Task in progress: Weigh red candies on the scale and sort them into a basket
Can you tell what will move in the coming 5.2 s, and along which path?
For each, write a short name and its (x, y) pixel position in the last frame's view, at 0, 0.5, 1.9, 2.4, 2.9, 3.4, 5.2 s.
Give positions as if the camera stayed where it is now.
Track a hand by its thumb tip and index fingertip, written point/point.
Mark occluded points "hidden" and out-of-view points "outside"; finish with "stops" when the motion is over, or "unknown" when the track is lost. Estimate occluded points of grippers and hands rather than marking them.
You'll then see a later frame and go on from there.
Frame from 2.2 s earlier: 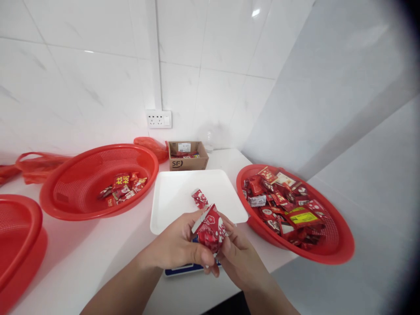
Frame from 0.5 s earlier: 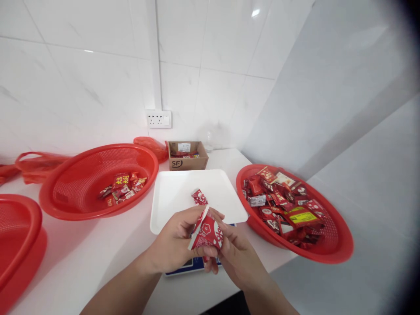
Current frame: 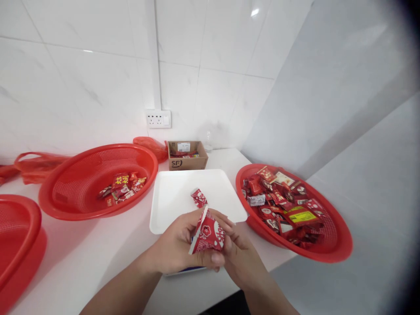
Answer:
red and white triangular candy packet: (208, 234) (208, 236) (213, 233) (210, 236) (210, 235) (208, 239) (205, 191)
left hand: (230, 266)/(233, 240) (234, 270)/(234, 247) (227, 268)/(229, 226) (229, 281)/(229, 236) (231, 278)/(230, 235) (228, 280)/(230, 236) (204, 212)/(203, 195)
right hand: (221, 236)/(198, 236) (222, 240)/(202, 251) (225, 238)/(213, 251) (222, 242)/(214, 255) (223, 242)/(208, 257) (220, 239)/(202, 252) (254, 212)/(254, 209)

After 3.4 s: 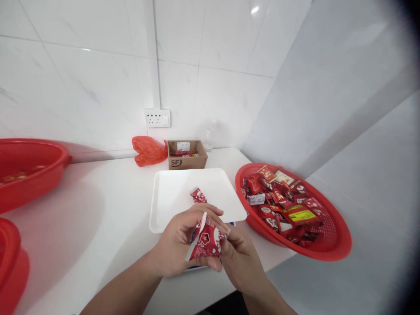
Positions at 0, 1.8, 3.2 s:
red and white triangular candy packet: (207, 238) (204, 190) (204, 190)
left hand: (226, 279)/(229, 235) (203, 211)/(203, 195) (205, 242)/(214, 225)
right hand: (219, 238)/(201, 251) (254, 211)/(253, 207) (217, 252)/(220, 226)

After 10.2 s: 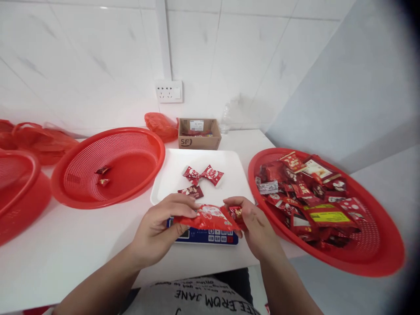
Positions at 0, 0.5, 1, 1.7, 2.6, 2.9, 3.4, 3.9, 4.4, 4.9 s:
large red snack packet: (209, 218) (212, 215) (170, 197) (178, 182) stops
small red and gold candy: (236, 212) (244, 209) (238, 208) (234, 207) (224, 200) (203, 215) (184, 200) (187, 198) (194, 207) (196, 205)
left hand: (191, 219)/(196, 219) (192, 221)/(189, 183) (164, 194)/(156, 177) (173, 196)/(173, 182) (204, 247)/(202, 218) (203, 217)/(204, 218) (179, 198)/(184, 198) (184, 191)/(189, 189) (199, 201)/(193, 214) (192, 201)/(193, 203)
right hand: (240, 204)/(223, 204) (230, 209)/(230, 194) (231, 211)/(231, 192) (229, 211)/(228, 193) (219, 205)/(215, 194) (202, 221)/(197, 220) (210, 199)/(201, 198) (198, 203)/(194, 194) (199, 213)/(204, 227) (202, 210)/(203, 220)

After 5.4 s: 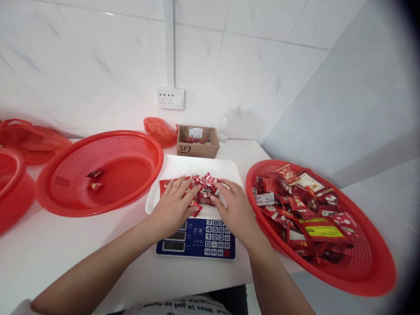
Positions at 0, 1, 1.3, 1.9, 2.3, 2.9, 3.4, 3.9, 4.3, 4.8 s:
large red snack packet: (168, 186) (175, 181) (177, 184) (183, 200) stops
left hand: (195, 205)/(199, 188) (176, 203)/(178, 187) (183, 214)/(186, 195) (189, 216)/(191, 201) (189, 191)/(196, 181) (194, 179)/(199, 171) (191, 179)/(195, 169) (192, 180)/(195, 168) (192, 180)/(195, 168) (202, 177)/(203, 163)
right hand: (213, 195)/(211, 184) (208, 215)/(203, 200) (208, 219)/(202, 202) (208, 223)/(202, 207) (216, 232)/(206, 221) (218, 225)/(208, 213) (217, 191)/(213, 180) (215, 182)/(214, 176) (215, 182)/(213, 178) (218, 180)/(216, 182)

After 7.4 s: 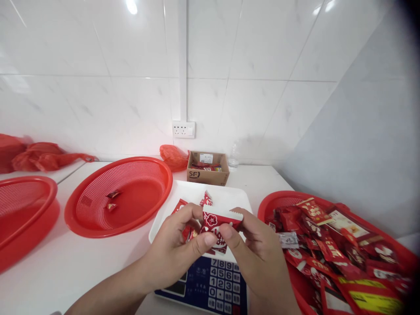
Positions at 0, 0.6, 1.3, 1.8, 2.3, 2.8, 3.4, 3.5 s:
red and white triangular candy packet: (221, 227) (218, 227) (212, 230) (214, 235) (220, 226) (222, 233) stops
small red and gold candy: hidden hidden hidden hidden (195, 240) (195, 239) (191, 222) (192, 221)
left hand: (216, 232)/(211, 229) (213, 229)/(203, 237) (209, 241)/(196, 244) (204, 242)/(196, 260) (191, 247)/(198, 243) (192, 241)/(195, 228) (191, 228)/(201, 212) (195, 229)/(199, 204)
right hand: (218, 222)/(220, 238) (212, 226)/(208, 222) (217, 213)/(214, 224) (226, 212)/(225, 232) (215, 210)/(215, 215) (223, 203)/(219, 195) (230, 201)/(225, 195) (231, 200)/(227, 195)

